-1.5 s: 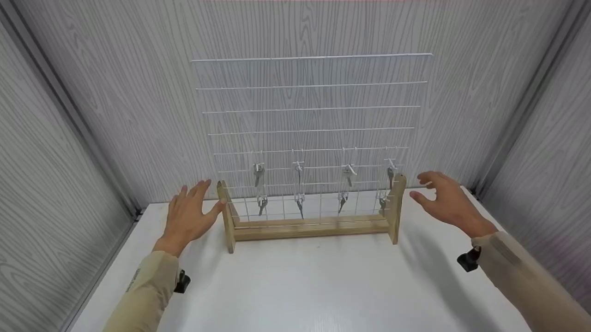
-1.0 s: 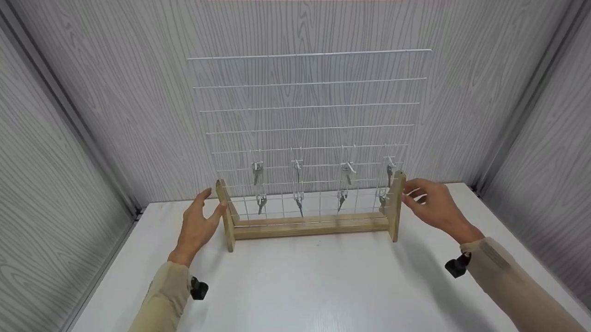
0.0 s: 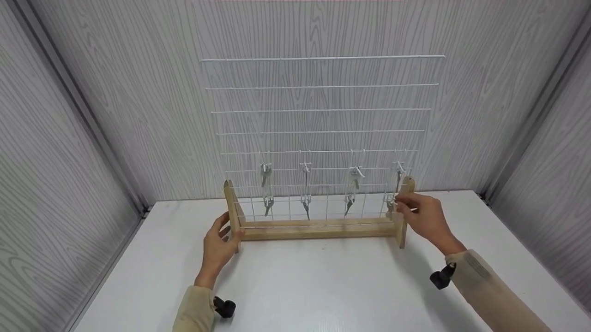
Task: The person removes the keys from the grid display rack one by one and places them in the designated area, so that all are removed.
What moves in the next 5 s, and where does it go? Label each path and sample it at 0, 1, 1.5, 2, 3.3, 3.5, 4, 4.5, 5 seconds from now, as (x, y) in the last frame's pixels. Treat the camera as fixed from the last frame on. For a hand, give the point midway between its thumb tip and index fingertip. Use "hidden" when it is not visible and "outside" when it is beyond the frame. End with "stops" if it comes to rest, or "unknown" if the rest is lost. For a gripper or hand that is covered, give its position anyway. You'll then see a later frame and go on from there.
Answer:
silver key with ring: (390, 207) (391, 208) (392, 209) (393, 209) (358, 222) (349, 226) (338, 226) (325, 230) (309, 235)
left hand: (232, 216) (235, 225) stops
right hand: (392, 197) (390, 199) (392, 198) (395, 199) (357, 208) (347, 212) (337, 213) (324, 217) (306, 221)

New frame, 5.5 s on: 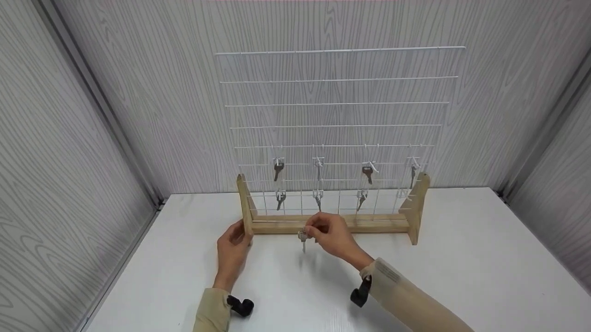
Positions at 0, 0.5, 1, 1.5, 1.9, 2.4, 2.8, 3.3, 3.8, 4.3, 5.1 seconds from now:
silver key with ring: (303, 239) (298, 250) (298, 258) stops
right hand: (301, 224) (296, 236) (296, 244) (297, 246) (295, 247) (296, 244) (303, 237) (321, 223) (341, 217) (359, 201) (362, 191)

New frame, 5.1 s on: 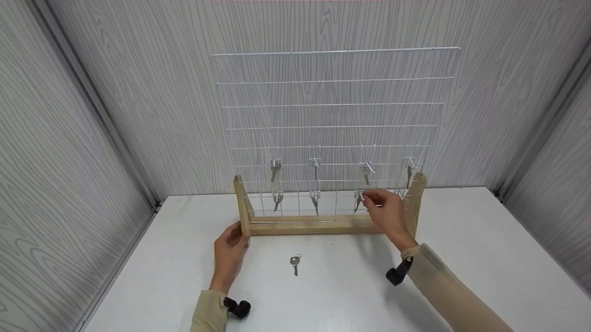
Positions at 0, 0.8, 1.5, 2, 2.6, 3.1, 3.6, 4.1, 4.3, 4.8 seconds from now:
silver key with ring: (358, 200) (361, 202) (361, 205) (356, 209) (349, 214) (341, 219) (332, 227) (323, 238) (318, 245) (313, 258)
right hand: (359, 192) (360, 191) (360, 194) (355, 195) (346, 201) (341, 207) (332, 214) (323, 224) (318, 230) (312, 244)

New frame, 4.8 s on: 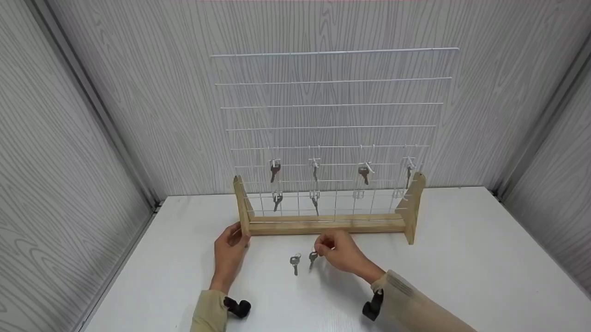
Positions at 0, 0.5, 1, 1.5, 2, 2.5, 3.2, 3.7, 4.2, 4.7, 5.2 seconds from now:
right hand: (312, 244) (309, 247) (306, 248) (304, 248) (304, 246) (303, 247) (302, 247) (304, 244) (314, 224) (316, 208) (314, 198)

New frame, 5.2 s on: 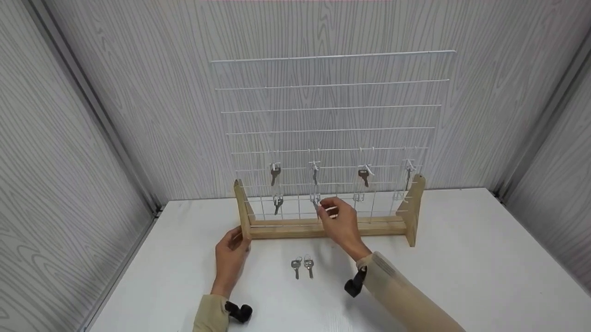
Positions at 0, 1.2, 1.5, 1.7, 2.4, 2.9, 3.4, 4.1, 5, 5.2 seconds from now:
silver key with ring: (316, 207) (317, 207) (316, 208) (317, 209) (316, 212) (316, 212) (316, 217) (318, 230) (318, 253) (318, 258)
right hand: (315, 201) (313, 195) (313, 196) (314, 196) (313, 198) (315, 199) (315, 203) (316, 215) (316, 238) (315, 243)

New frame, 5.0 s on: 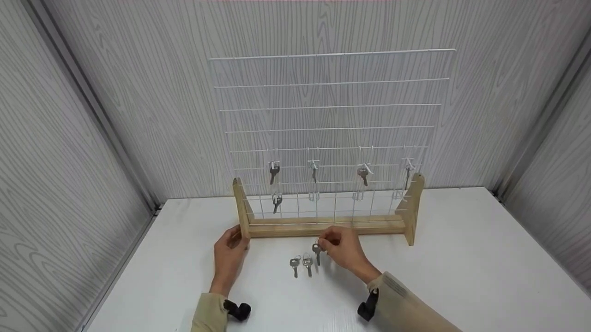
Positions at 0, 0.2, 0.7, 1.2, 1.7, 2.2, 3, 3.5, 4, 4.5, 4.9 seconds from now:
right hand: (314, 237) (314, 241) (314, 245) (314, 248) (314, 249) (313, 247) (306, 231) (297, 220) (284, 215) (278, 203) (275, 195)

